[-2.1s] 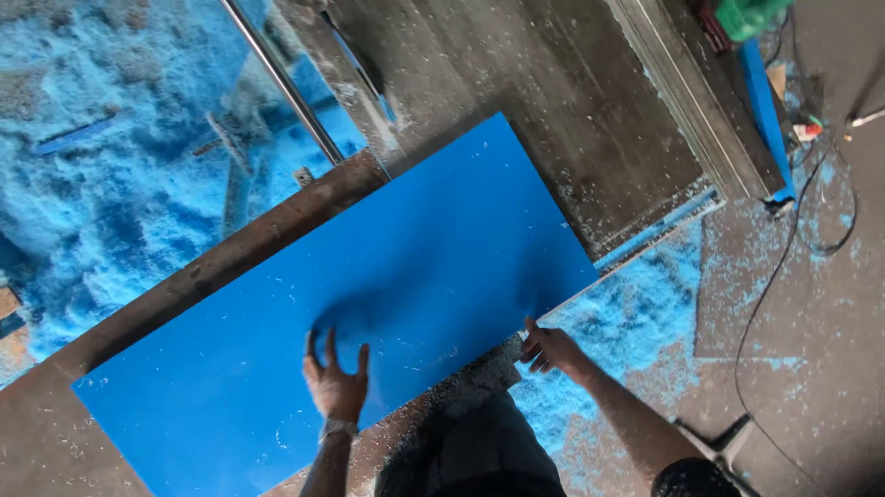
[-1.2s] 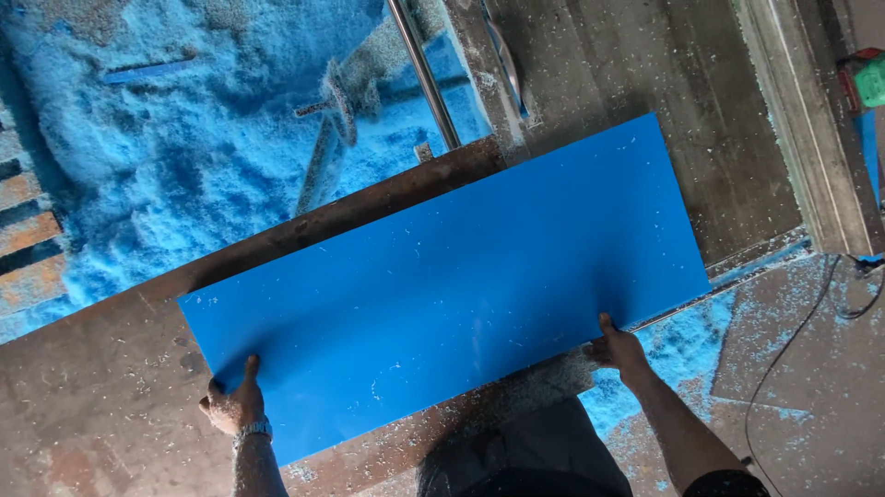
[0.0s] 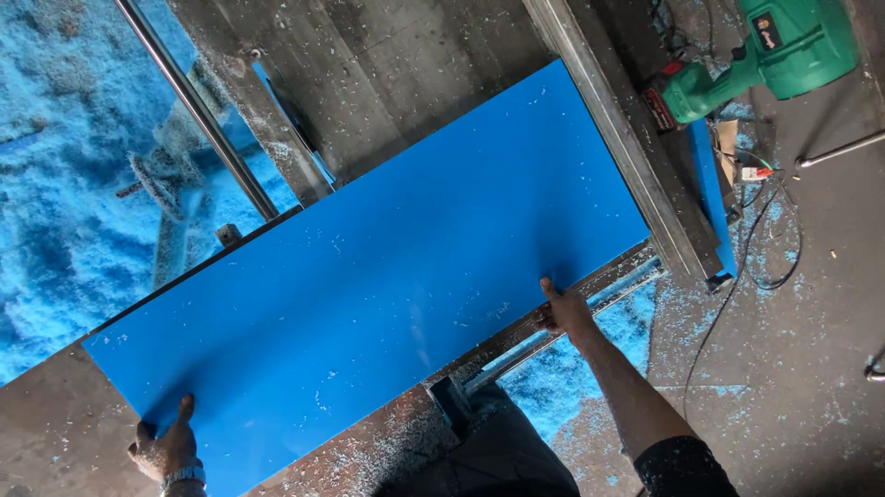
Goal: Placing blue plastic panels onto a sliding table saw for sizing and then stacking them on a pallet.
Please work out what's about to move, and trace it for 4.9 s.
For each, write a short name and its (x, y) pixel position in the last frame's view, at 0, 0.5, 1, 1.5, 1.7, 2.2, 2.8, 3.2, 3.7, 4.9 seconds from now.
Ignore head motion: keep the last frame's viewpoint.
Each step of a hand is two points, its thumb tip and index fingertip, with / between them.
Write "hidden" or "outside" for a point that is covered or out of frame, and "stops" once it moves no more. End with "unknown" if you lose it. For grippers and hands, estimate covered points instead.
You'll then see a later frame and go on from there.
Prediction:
blue plastic panel: (380, 276) (381, 271) (397, 250) (325, 243) (328, 241) (322, 264) (320, 260) (317, 263) (328, 245) (321, 232)
rusty sliding saw table: (62, 435) (62, 435) (62, 435) (62, 435) (62, 435) (62, 435) (62, 435) (62, 435) outside outside
left hand: (193, 400)/(153, 421) (191, 406)/(144, 433) (218, 381)/(158, 397) (311, 387)/(245, 342) (310, 387)/(256, 341) (291, 398)/(246, 345) (297, 391)/(246, 343) (291, 396)/(241, 345) (291, 385)/(240, 332) (291, 378)/(239, 324)
right hand: (543, 279)/(539, 300) (543, 273)/(539, 294) (549, 250)/(567, 262) (473, 275)/(460, 214) (483, 271)/(466, 211) (477, 300)/(475, 239) (476, 290)/(472, 231) (474, 298)/(470, 239) (474, 291)/(470, 232) (475, 278)/(469, 217)

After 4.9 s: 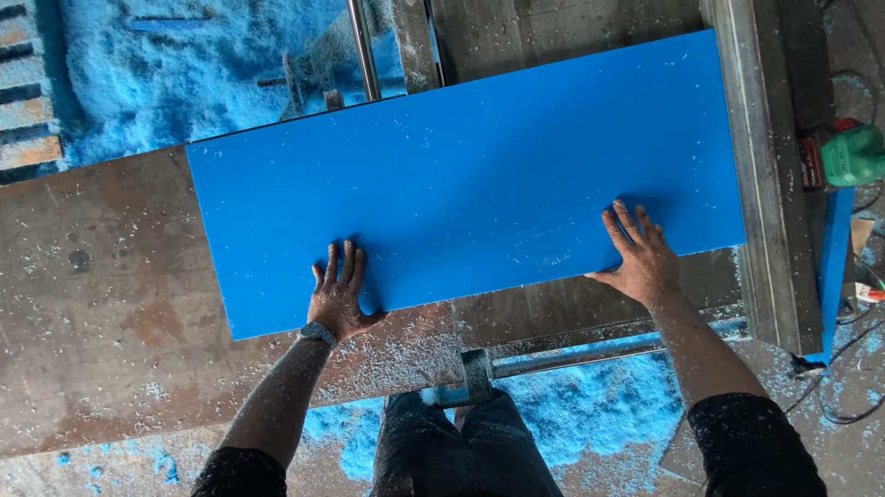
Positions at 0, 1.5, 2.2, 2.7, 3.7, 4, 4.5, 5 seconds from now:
blue plastic panel: (470, 186) (442, 182) (447, 149) (426, 168) (427, 127) (419, 123) (424, 116) (290, 131)
rusty sliding saw table: (152, 297) (213, 312) (153, 276) (223, 352) (152, 276) (148, 266) (147, 240) (152, 222)
left hand: (386, 317)/(359, 252) (390, 318)/(353, 256) (377, 294)/(341, 228) (379, 316)/(334, 252) (360, 276)/(320, 205) (361, 269)/(317, 198) (358, 256)/(318, 183) (337, 235)/(304, 161)
right hand: (588, 278)/(606, 215) (584, 251)/(596, 186) (579, 231)/(589, 162) (569, 222)/(570, 154) (562, 196)/(565, 122) (561, 184)/(563, 109) (560, 182)/(564, 106) (556, 168)/(556, 97)

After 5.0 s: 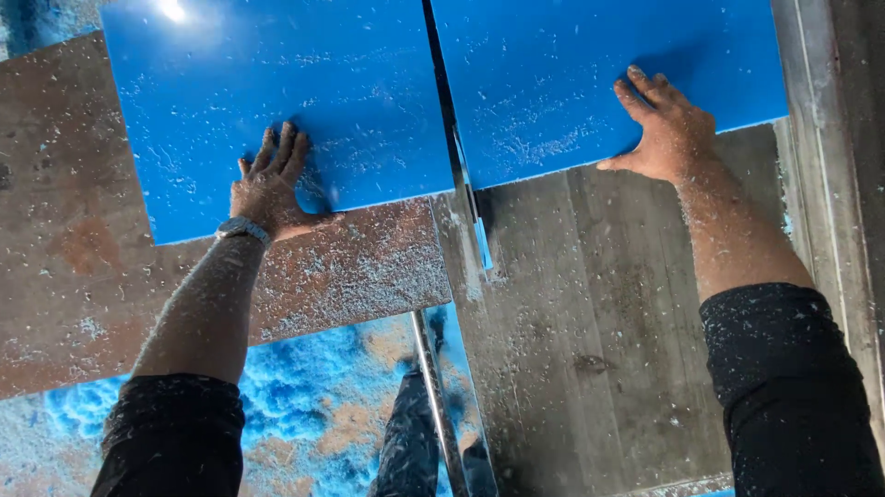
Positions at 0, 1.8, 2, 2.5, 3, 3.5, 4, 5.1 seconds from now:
blue plastic panel: (283, 99) outside outside (325, 66) (244, 157) (251, 206) (491, 440) (661, 458)
cut blue plastic panel: (608, 69) outside stops
rusty sliding saw table: (97, 221) outside stops
left hand: (335, 228)/(301, 135) (376, 83)/(326, 20) (298, 2)/outside outside/(190, 5) (131, 182)/(140, 198) (128, 187)/(162, 210) (387, 351)/(359, 334) (493, 421)/(496, 404)
right hand: (603, 174)/(620, 85) (388, 354)/(392, 347) (351, 309)/(352, 306) (310, 233)/(314, 243) (297, 245)/(324, 255) (278, 340)/(336, 330) outside/(461, 494) (557, 477)/(541, 446)

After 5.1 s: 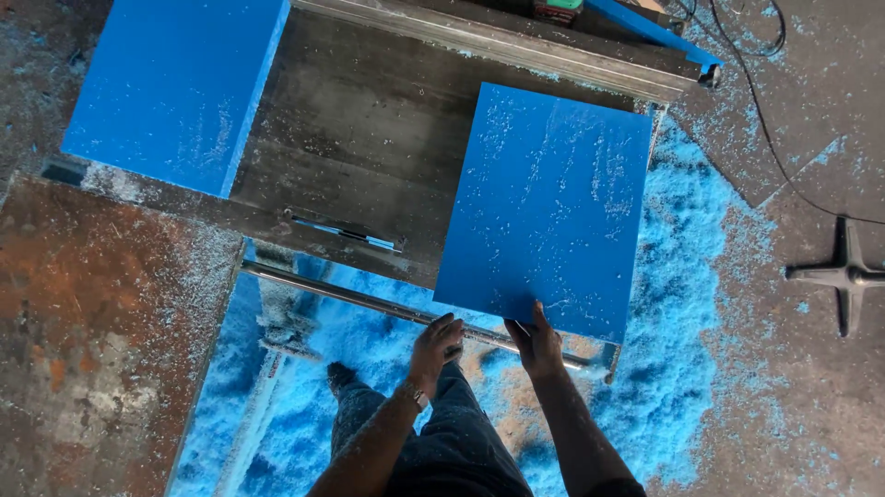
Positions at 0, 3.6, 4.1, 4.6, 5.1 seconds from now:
blue plastic panel: (546, 210) hidden hidden (610, 109) (610, 109)
cut blue plastic panel: (177, 83) outside outside hidden hidden
left hand: (445, 328)/(448, 318) (207, 406)/(161, 417) (274, 357)/(257, 361) (524, 350)/(510, 344) (557, 356)/(533, 338)

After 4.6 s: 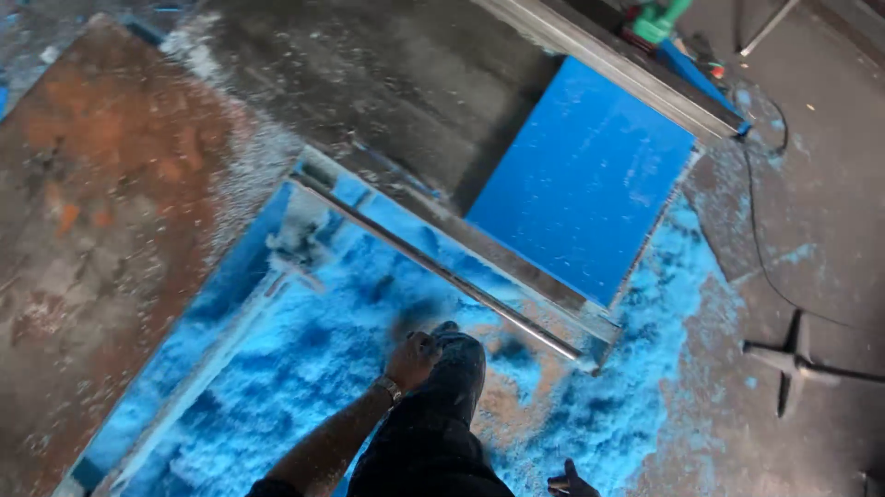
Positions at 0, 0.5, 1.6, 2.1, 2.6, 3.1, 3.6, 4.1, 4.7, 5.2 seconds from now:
blue plastic panel: (584, 177) (584, 177) (561, 170) (565, 166) (572, 157) (573, 151) (557, 152) stops
left hand: (440, 350)/(430, 341) (465, 365)/(452, 344) (620, 256)/(574, 215) (618, 250)/(573, 210) (620, 243)/(575, 200) (625, 237)/(574, 197) (626, 220)/(570, 187) stops
right hand: (569, 454)/(549, 479) (532, 431)/(520, 434) (648, 214)/(626, 168) (651, 209)/(630, 162) (648, 209)/(626, 159) (649, 208)/(626, 153) (639, 196)/(618, 142) (644, 195)/(618, 142) (642, 198)/(615, 145) (638, 196)/(611, 144)

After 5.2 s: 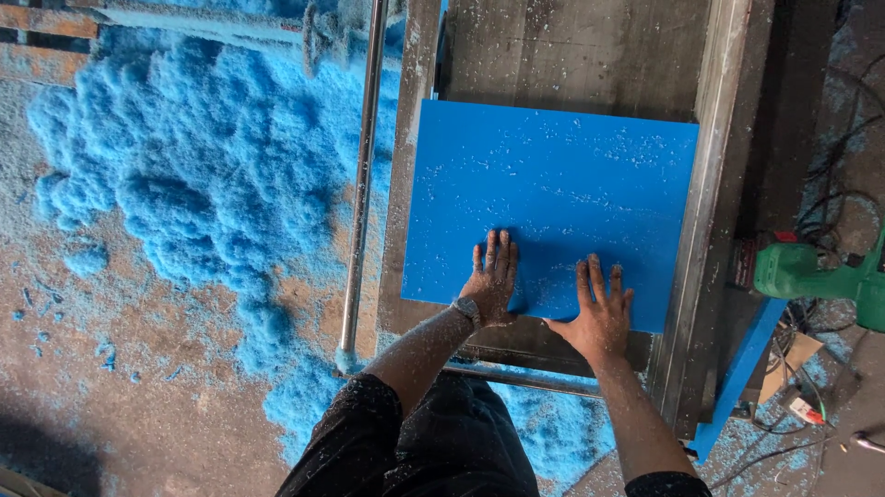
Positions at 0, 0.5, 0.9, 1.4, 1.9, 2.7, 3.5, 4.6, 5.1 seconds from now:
blue plastic panel: (548, 214) (549, 214) (550, 208) (545, 199) (540, 197) (538, 194) (532, 192) (540, 187) (536, 170)
left hand: (518, 319)/(511, 247) (521, 318)/(513, 245) (521, 316)/(512, 242) (522, 311)/(509, 234) (515, 309)/(508, 230) (515, 305)/(507, 226) (516, 304)/(503, 225) (516, 299)/(501, 219) (513, 287)/(500, 203)
right hand: (547, 322)/(581, 265) (549, 322)/(585, 266) (550, 319)/(585, 261) (547, 311)/(583, 252) (542, 304)/(582, 247) (543, 303)/(580, 244) (539, 304)/(575, 242) (541, 300)/(574, 236) (539, 284)/(574, 220)

